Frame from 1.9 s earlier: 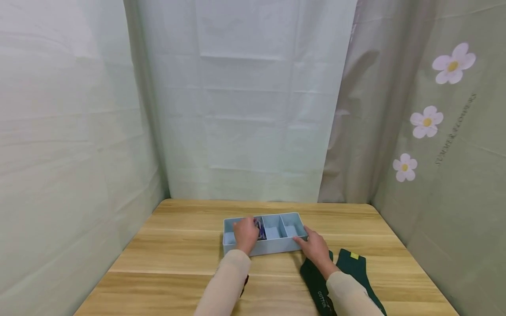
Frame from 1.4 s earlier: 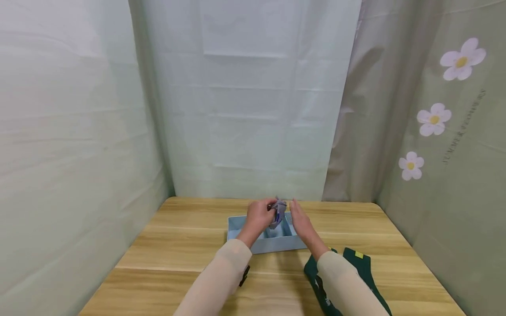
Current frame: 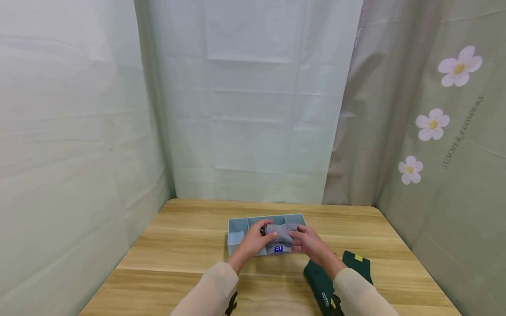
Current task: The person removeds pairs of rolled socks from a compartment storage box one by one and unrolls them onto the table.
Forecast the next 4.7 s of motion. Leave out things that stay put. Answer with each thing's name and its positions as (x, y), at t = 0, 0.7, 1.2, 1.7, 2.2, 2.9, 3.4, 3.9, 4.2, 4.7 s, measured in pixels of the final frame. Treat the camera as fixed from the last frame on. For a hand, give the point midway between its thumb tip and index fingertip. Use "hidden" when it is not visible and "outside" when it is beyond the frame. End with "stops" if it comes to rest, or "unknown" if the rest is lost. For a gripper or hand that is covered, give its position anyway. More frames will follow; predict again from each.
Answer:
gray socks with blue trim: (279, 238) (276, 264) (271, 263) (271, 263) (273, 261) (270, 274) (270, 272) (267, 270) (269, 271) (264, 271)
left hand: (268, 229) (259, 257) (255, 256) (256, 265) (258, 260) (256, 260) (255, 265) (241, 253) (253, 256) (239, 260)
right hand: (280, 230) (277, 257) (272, 259) (269, 263) (259, 281) (261, 294) stops

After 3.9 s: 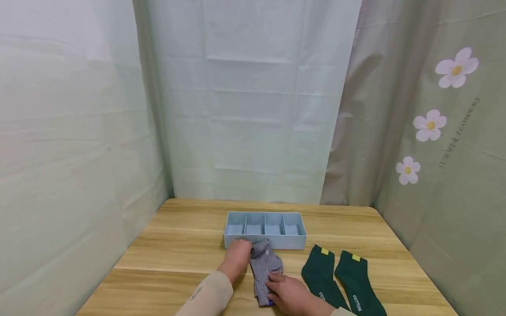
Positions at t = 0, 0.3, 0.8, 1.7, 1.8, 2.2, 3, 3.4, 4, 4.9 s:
gray socks with blue trim: (265, 269) (267, 270) (262, 271) (257, 269) (257, 268) (256, 265) (255, 263) (258, 265) (261, 270) (267, 271)
left hand: (239, 253) (251, 256) (237, 260) (227, 259) (226, 259) (225, 257) (218, 274) (228, 269) (240, 302) (263, 294)
right hand: (258, 293) (257, 293) (260, 294) (260, 289) (261, 288) (263, 286) (270, 272) (264, 272) (265, 265) (262, 262)

